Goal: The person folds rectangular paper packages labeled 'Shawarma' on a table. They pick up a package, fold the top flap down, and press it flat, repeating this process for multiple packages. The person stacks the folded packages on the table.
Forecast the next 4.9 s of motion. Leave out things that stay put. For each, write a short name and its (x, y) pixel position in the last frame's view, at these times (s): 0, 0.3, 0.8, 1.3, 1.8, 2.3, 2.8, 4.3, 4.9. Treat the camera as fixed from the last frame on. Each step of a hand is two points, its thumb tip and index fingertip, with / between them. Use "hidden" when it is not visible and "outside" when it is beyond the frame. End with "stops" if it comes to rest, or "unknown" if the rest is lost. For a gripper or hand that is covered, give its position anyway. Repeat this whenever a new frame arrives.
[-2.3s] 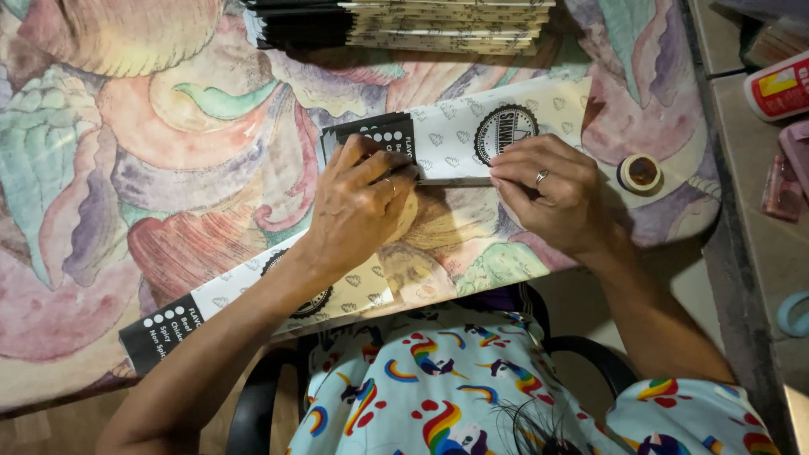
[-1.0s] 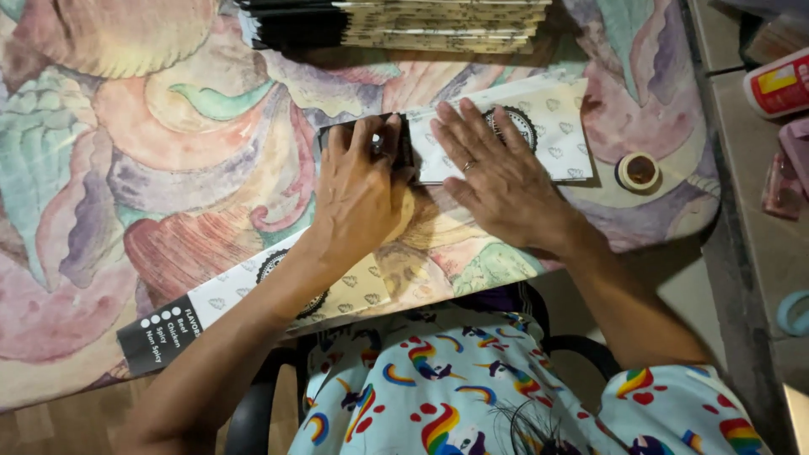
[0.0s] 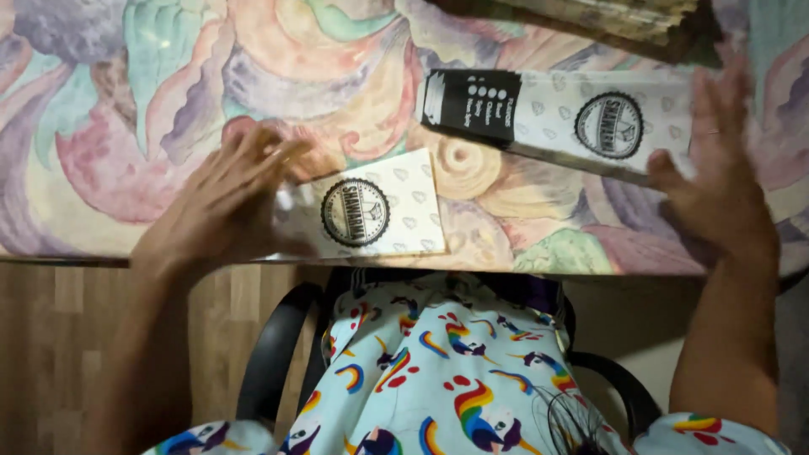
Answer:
small roll of tape: (740, 197) (740, 197) hidden hidden hidden hidden hidden hidden (414, 160)
left hand: (312, 265)/(311, 139) (316, 256)/(306, 218) (246, 250)/(261, 250) (238, 241)/(255, 238) (240, 239)/(257, 234) (242, 237)/(259, 235) (272, 250)/(272, 260) (313, 260)/(345, 241) (319, 265)/(342, 245)
right hand: (646, 153)/(702, 67) (588, 188)/(592, 189) (400, 251)/(394, 248) (411, 262)/(404, 250) (406, 247)/(405, 244) (400, 247)/(407, 247) (403, 249)/(409, 249) (471, 179)/(469, 125) (428, 180)/(369, 174)

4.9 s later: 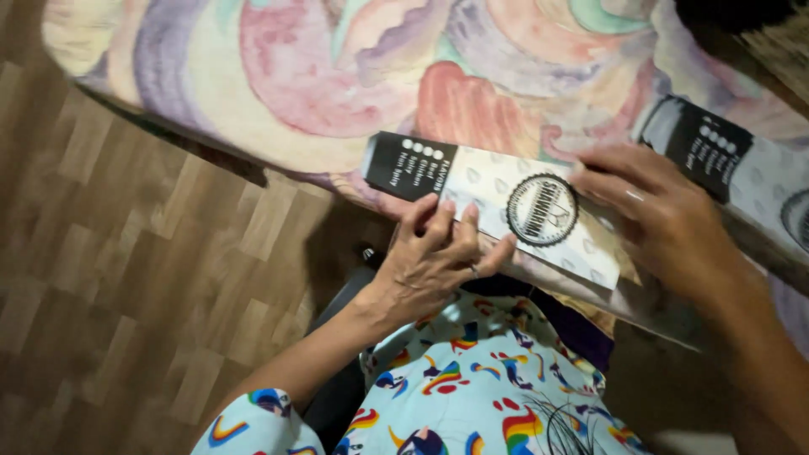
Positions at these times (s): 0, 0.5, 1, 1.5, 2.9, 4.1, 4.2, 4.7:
small roll of tape: (584, 177) (464, 149) (482, 158) (365, 135) (697, 223) outside stops
shawarma paper package: (499, 198) (496, 204) (496, 202) (496, 211) (507, 188) (597, 222) (615, 233) (683, 218)
shawarma paper package: hidden hidden hidden hidden hidden hidden (628, 216) (707, 226)
left hand: (462, 246)/(511, 238) (460, 245)/(509, 239) (451, 256)/(505, 242) (464, 261)/(512, 244) (454, 250)/(515, 233) (530, 238)/(567, 142) (551, 240)/(594, 152) (610, 249)/(683, 154)
right hand: (618, 206)/(571, 178) (501, 153)/(439, 145) (499, 164)/(457, 149) (371, 136)/(352, 128) (674, 230)/(682, 210) (708, 234)/(708, 219) (699, 241)/(712, 225) (770, 260)/(785, 235)

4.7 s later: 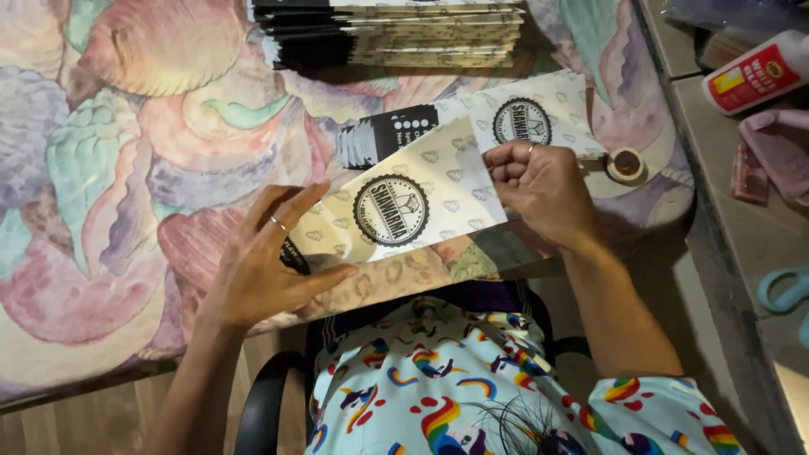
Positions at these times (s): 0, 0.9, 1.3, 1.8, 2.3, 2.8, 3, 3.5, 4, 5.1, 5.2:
shawarma paper package: (373, 217) (274, 177) (391, 203) (400, 209) (192, 121) (493, 114) (490, 130) (471, 138) (440, 145) stops
stack of folded shawarma packages: (480, 126) (480, 126) (480, 126) (480, 126) (480, 126) (480, 126) (480, 126) (469, 153) (440, 155) stops
shawarma paper package: (436, 190) (477, 124) (473, 114) (473, 114) hidden hidden hidden hidden hidden hidden hidden
shawarma paper package: hidden hidden (452, 173) (464, 180) (491, 119) (580, 109) hidden hidden hidden hidden hidden
left hand: (348, 270)/(325, 185) (244, 253)/(197, 185) (360, 244)/(338, 175) (376, 262)/(354, 183) (197, 220)/(129, 119) (472, 144)/(482, 68) (467, 155)/(478, 87) (433, 188)/(448, 87) (399, 183)/(404, 114) (421, 165)/(427, 112) (412, 169)/(413, 114)
right hand: (485, 186)/(479, 163) (599, 98)/(596, 99) (499, 172)/(496, 154) (512, 170)/(507, 151) (606, 113)/(610, 99) (625, 109)/(614, 108) (597, 98)/(604, 60) (525, 193)/(494, 86) (505, 190)/(467, 88) (456, 151)/(454, 94) (470, 153)/(476, 94)

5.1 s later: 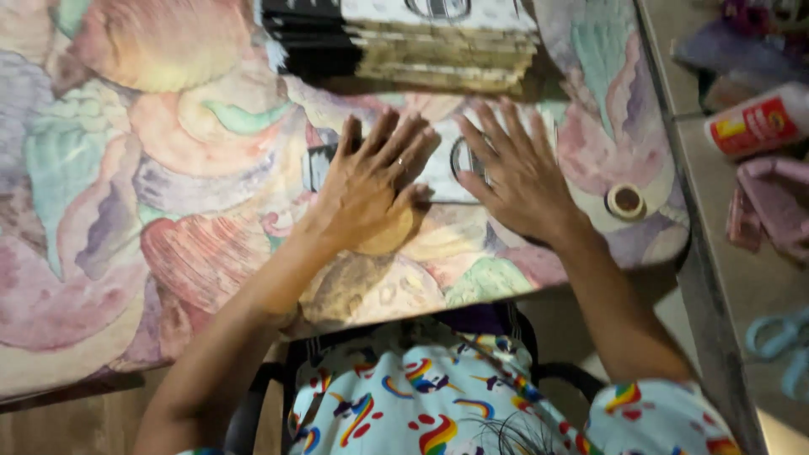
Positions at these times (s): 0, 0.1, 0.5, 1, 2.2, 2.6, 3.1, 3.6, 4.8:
shawarma paper package: hidden hidden outside (407, 6) (393, 195) (124, 233) (374, 236) (382, 234) (378, 243)
shawarma paper package: hidden hidden hidden hidden (479, 167) (455, 155) (438, 152) (438, 152) hidden
shawarma paper package: hidden hidden hidden hidden hidden hidden (436, 205) (453, 209) (423, 150)
left hand: (426, 184)/(436, 131) (416, 187)/(422, 132) (380, 136)/(349, 97) (392, 65)/(356, 8) (347, 249)/(345, 164) (130, 302)/(56, 230) (334, 288)/(335, 202) (337, 294)/(340, 201) (335, 306)/(330, 216)
right hand: (462, 173)/(464, 115) (476, 176)/(486, 117) (499, 184)/(533, 119) (517, 185)/(532, 125) (547, 153)/(549, 133) (564, 146)/(569, 134) (484, 203)/(487, 184) (498, 193)/(490, 165) (496, 198)/(486, 163)

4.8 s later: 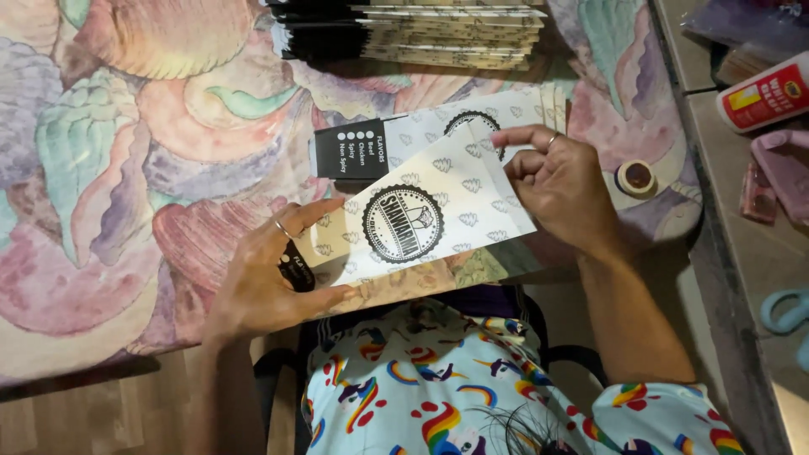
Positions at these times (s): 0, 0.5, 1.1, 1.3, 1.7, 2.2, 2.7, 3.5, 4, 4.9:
shawarma paper package: (386, 227) (176, 252) (387, 236) (381, 239) (190, 260) (378, 243) (386, 238) (352, 254) (379, 246) (381, 251)
shawarma paper package: (458, 200) (456, 141) (436, 130) (436, 130) hidden hidden hidden hidden hidden hidden
shawarma paper package: hidden hidden (456, 207) (459, 206) (463, 145) (451, 136) (451, 136) hidden hidden hidden
shawarma paper package: hidden hidden hidden hidden hidden (449, 216) (460, 204) (447, 134) (447, 134) hidden
shawarma paper package: hidden hidden hidden hidden hidden hidden hidden hidden (463, 214) (450, 133)
left hand: (344, 292)/(336, 202) (180, 334)/(118, 263) (346, 304)/(334, 214) (340, 305)/(325, 216) (189, 336)/(131, 266) (341, 306)/(328, 224) (350, 304)/(336, 215) (311, 322)/(285, 240) (338, 310)/(323, 227) (341, 314)/(328, 232)
right hand: (502, 180)/(492, 145) (577, 120)/(577, 106) (496, 188)/(490, 163) (501, 182)/(494, 156) (586, 125)/(586, 113) (487, 195)/(482, 180) (485, 193)/(485, 162) (500, 183)/(501, 165) (498, 191)/(491, 164) (479, 203)/(482, 183)

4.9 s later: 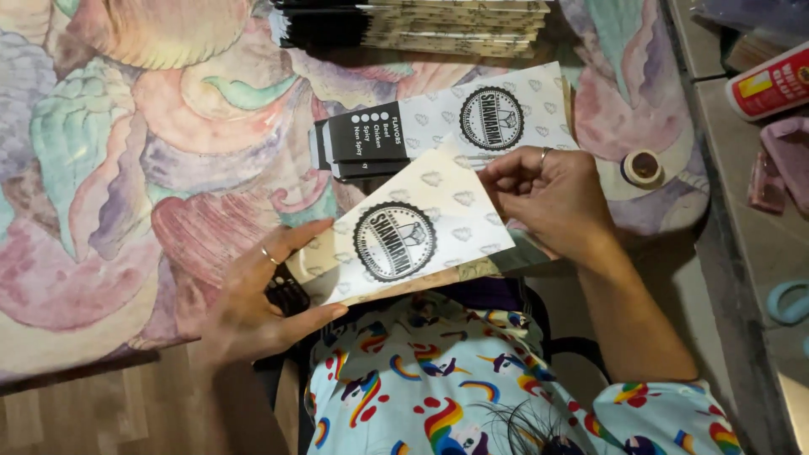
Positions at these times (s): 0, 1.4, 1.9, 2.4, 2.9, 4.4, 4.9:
shawarma paper package: (379, 245) (422, 237) (408, 229) (404, 231) (409, 230) (412, 233) (398, 244)
shawarma paper package: (453, 212) (444, 100) stops
left hand: (339, 309)/(325, 226) (415, 285)/(405, 199) (354, 275)/(356, 271) (341, 273)/(349, 270) (341, 276)/(354, 276) (383, 293)/(395, 266) (375, 288)/(385, 271)
right hand: (479, 196)/(481, 175) (589, 149)/(591, 153) (486, 255)/(477, 254) (487, 260)/(475, 258) (480, 253)/(479, 256) (504, 255)/(498, 248) (632, 165)/(637, 169)

